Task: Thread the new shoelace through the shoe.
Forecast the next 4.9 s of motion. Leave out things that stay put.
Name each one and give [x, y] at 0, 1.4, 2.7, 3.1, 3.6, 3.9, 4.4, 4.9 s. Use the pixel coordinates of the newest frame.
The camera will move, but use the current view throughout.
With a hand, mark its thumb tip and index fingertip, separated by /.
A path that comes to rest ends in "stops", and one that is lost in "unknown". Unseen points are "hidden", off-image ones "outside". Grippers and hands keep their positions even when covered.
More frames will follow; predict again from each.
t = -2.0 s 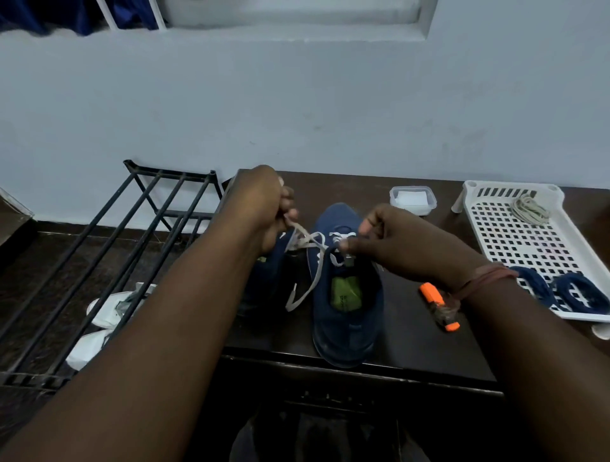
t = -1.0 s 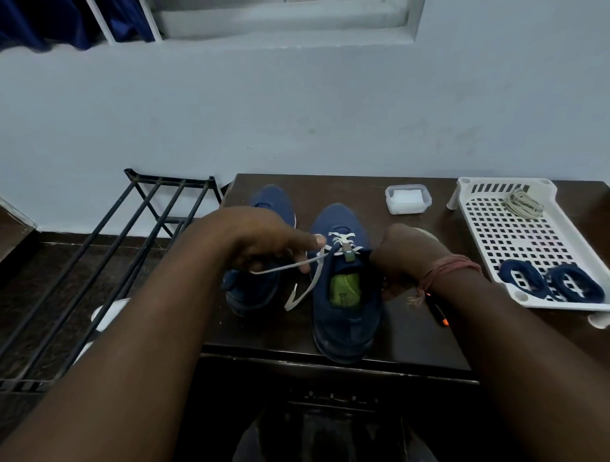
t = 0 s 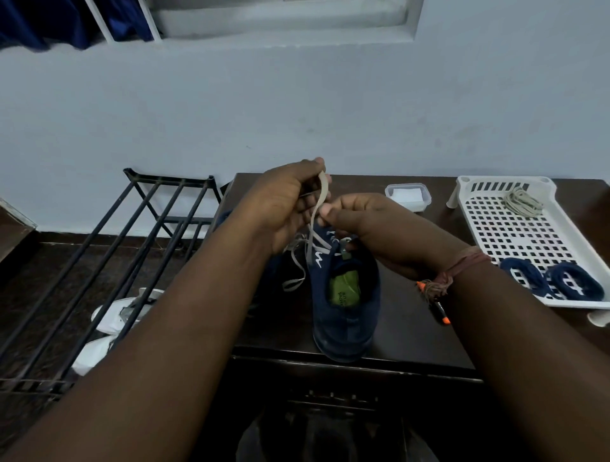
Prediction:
off-white shoelace: [315, 229] [338, 239] [350, 236] [349, 241] [346, 242] [356, 237] [342, 225] [341, 237]
left hand: [325, 163]/[328, 174] [334, 231]/[338, 234] [347, 246]/[348, 244] [321, 230]/[325, 229] [322, 233]/[331, 237] [328, 240]/[333, 235] [329, 182]/[332, 185] [350, 211]/[355, 192]
right hand: [318, 211]/[323, 229] [350, 233]/[361, 253] [355, 240]/[357, 251] [418, 182]/[408, 181] [381, 223]/[391, 230] [424, 149]/[435, 173] [383, 178]/[366, 169] [359, 216]/[360, 215]

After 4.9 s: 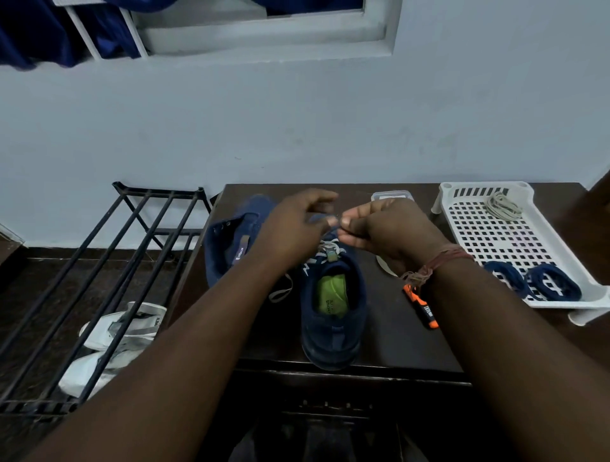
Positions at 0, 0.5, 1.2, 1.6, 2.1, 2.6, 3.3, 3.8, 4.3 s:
navy blue sneaker: [333, 291] [334, 293] [343, 297] [343, 294] [341, 286] [340, 285] [330, 284] stops
off-white shoelace: [326, 246] [343, 238] [355, 259] [346, 254] [336, 248] [337, 248] [327, 248] [325, 243] [319, 239]
left hand: [333, 219]/[338, 201] [338, 234]/[344, 238] [336, 251]/[329, 265] [343, 252]/[339, 245] [306, 256]/[300, 263] [317, 255]/[309, 261] [292, 249]/[273, 260] [295, 225]/[293, 243] [286, 63]/[329, 80]
right hand: [343, 225]/[344, 223] [349, 246]/[356, 249] [366, 257]/[364, 263] [363, 260]/[360, 267] [396, 200]/[391, 201] [400, 184]/[405, 193] [368, 251]/[388, 254] [357, 248]/[379, 266] [389, 117]/[369, 139]

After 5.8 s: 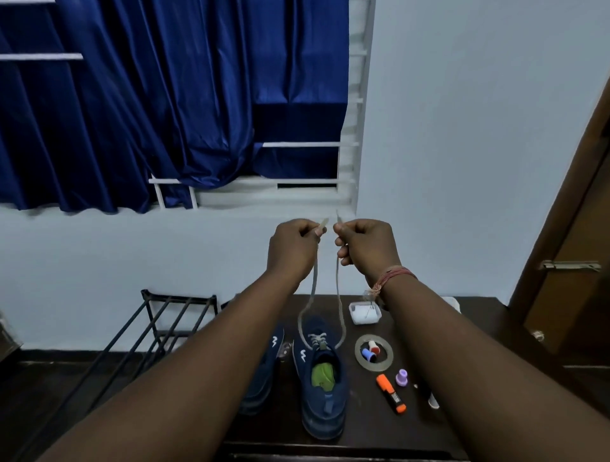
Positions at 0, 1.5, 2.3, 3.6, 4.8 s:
off-white shoelace: [320, 335] [316, 338] [317, 311] [323, 348] [318, 338]
left hand: [317, 231]/[326, 237] [318, 328]/[317, 328] [291, 300]/[294, 297] [322, 354]/[323, 340] [300, 326]/[300, 343]
right hand: [340, 231]/[337, 239] [328, 341]/[324, 345] [352, 291]/[348, 300] [332, 353]/[334, 345] [343, 338]/[342, 348]

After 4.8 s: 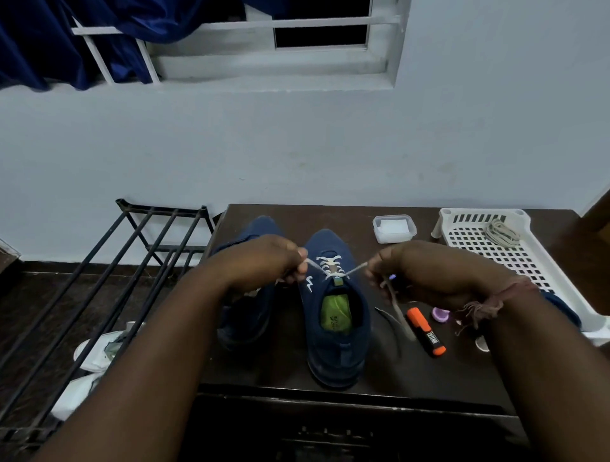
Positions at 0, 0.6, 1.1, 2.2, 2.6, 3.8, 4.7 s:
navy blue sneaker: [248, 295] [248, 295] [248, 295] [248, 295] [248, 295] [248, 295] [226, 264]
off-white shoelace: [333, 268] [332, 268] [333, 265] [347, 263] [343, 264] [334, 267] [250, 243]
left hand: [305, 250]/[305, 274] [290, 222]/[303, 236] [321, 236]/[332, 231] [342, 267]/[338, 261] [340, 258]/[345, 255] [331, 251]/[333, 260] [301, 244]/[284, 241]
right hand: [370, 269]/[368, 282] [373, 226]/[362, 236] [360, 256]/[345, 243] [356, 253]/[349, 254] [358, 257]/[348, 263] [353, 253]/[354, 262] [354, 301]/[363, 286]

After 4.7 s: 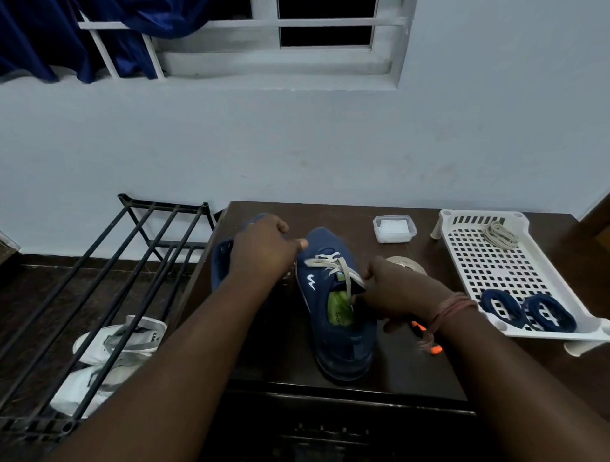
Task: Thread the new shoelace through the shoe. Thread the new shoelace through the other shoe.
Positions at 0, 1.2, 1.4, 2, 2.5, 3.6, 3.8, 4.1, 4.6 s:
navy blue sneaker: [337, 303] [228, 273] [228, 294] [253, 244] [254, 236] [245, 257] stops
navy blue sneaker: [229, 259] [182, 170] [226, 184] [331, 275] [333, 285] [355, 267] stops
off-white shoelace: [500, 236] [500, 236] [500, 236] [500, 236] [500, 236] [495, 231] [494, 233] [473, 217] [351, 206]
left hand: [302, 241]/[286, 238] [154, 179]/[161, 183] [208, 180]/[214, 191] [276, 286]/[259, 224] [265, 265]/[249, 221] [457, 247]/[464, 231] [456, 255]/[461, 241] [441, 227]/[443, 232] [350, 207]/[353, 211]
right hand: [353, 298]/[363, 284] [261, 256]/[264, 250] [284, 180]/[277, 202] [365, 277]/[366, 280] [354, 289]/[359, 296] [495, 241]/[501, 233] [500, 244]/[505, 236] [479, 226]/[485, 224] [367, 216]/[377, 202]

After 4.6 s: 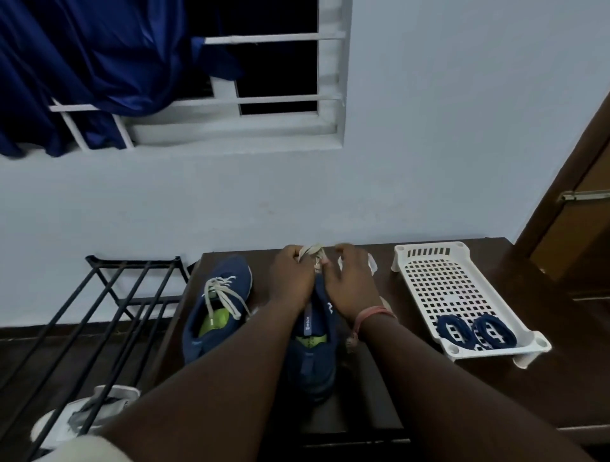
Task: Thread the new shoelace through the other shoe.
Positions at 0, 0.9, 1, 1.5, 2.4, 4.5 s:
navy blue sneaker: [312, 338] [312, 338] [312, 338] [312, 338] [310, 345] [314, 363]
off-white shoelace: [313, 253] [290, 292] [282, 290] [259, 289] [270, 337] [270, 375]
left hand: [311, 254]/[315, 257] [283, 291]/[289, 293] [279, 292]/[282, 293] [247, 300]/[241, 300] [273, 286]/[283, 284] [281, 310]/[282, 321]
right hand: [327, 261]/[335, 247] [293, 290]/[300, 288] [292, 283]/[299, 278] [333, 243]/[328, 249] [302, 301]/[308, 287] [313, 333]/[306, 319]

